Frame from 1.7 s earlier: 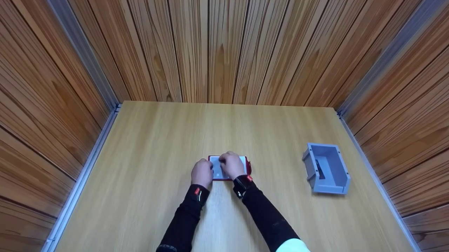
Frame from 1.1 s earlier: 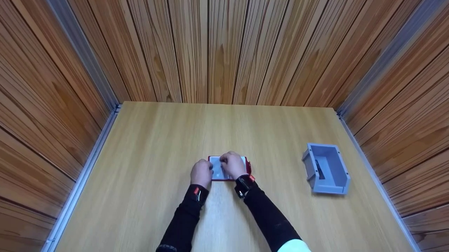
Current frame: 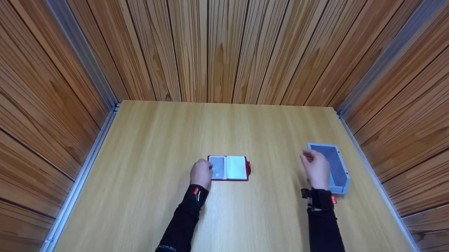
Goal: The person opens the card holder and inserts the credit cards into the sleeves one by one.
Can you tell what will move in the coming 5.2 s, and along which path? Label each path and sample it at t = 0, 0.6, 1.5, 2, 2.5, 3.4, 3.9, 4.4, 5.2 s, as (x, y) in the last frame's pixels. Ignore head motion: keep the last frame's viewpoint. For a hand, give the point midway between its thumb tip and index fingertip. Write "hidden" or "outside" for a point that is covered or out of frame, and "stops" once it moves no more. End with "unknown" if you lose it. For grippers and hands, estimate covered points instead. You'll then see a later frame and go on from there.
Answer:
black credit card: (319, 169) (319, 169) (319, 169) (318, 167) (318, 167) (319, 165) (321, 164) (323, 163) (326, 150)
right hand: (305, 154) (329, 161) (324, 167) (324, 171) (325, 172) (324, 172) (328, 169) (336, 167) (337, 152)

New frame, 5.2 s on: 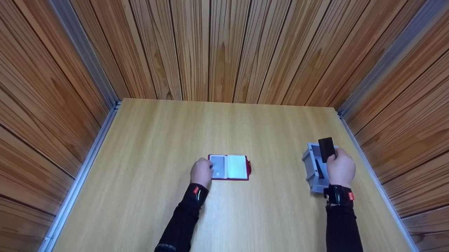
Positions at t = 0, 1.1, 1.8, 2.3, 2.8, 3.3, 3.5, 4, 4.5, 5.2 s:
black credit card: (327, 150) (283, 143) (246, 152) (238, 160) (233, 163) (232, 164) (231, 164) stops
right hand: (338, 152) (294, 145) (258, 153) (248, 160) (244, 163) (242, 163) (242, 163) (242, 163) (241, 164) (237, 164)

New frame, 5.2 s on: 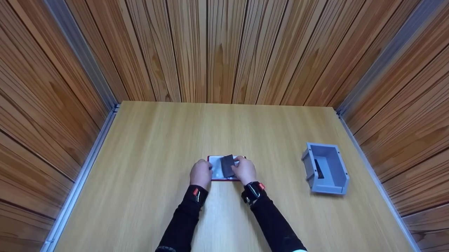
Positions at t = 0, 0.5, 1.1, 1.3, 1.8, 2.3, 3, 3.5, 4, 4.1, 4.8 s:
black credit card: (228, 166) (226, 167) (222, 167) (222, 167) (219, 168) stops
right hand: (237, 165) (235, 166) (232, 167) (231, 167) (229, 167) (229, 167) (228, 167) (235, 162) (238, 162) stops

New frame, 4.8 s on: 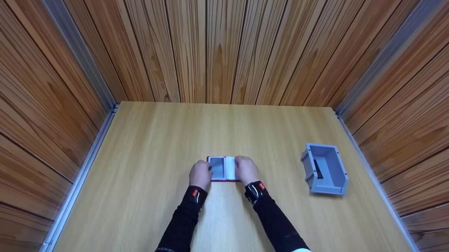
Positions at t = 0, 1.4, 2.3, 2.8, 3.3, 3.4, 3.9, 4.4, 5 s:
right hand: (239, 163) (239, 167) (238, 158) (230, 164) (227, 167) stops

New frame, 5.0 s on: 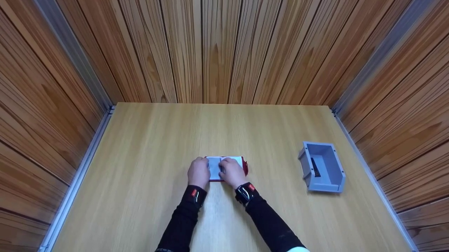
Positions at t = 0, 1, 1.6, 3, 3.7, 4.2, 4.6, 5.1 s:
right hand: (223, 170) (223, 170) (230, 164) (317, 158) (322, 166) (322, 169) (322, 171) (321, 173)

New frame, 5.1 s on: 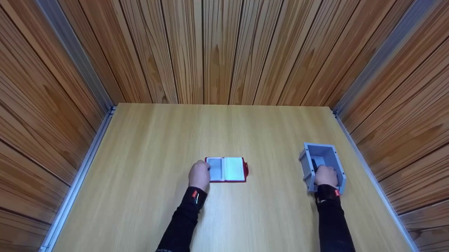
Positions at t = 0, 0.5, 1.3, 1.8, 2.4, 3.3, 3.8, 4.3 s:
black credit card: (316, 167) (316, 167) (319, 165) (325, 156) (321, 145) (295, 143) (278, 146) (262, 149)
right hand: (322, 175) (324, 172) (330, 166) (336, 158) (332, 146) (306, 142) (288, 144) (271, 147)

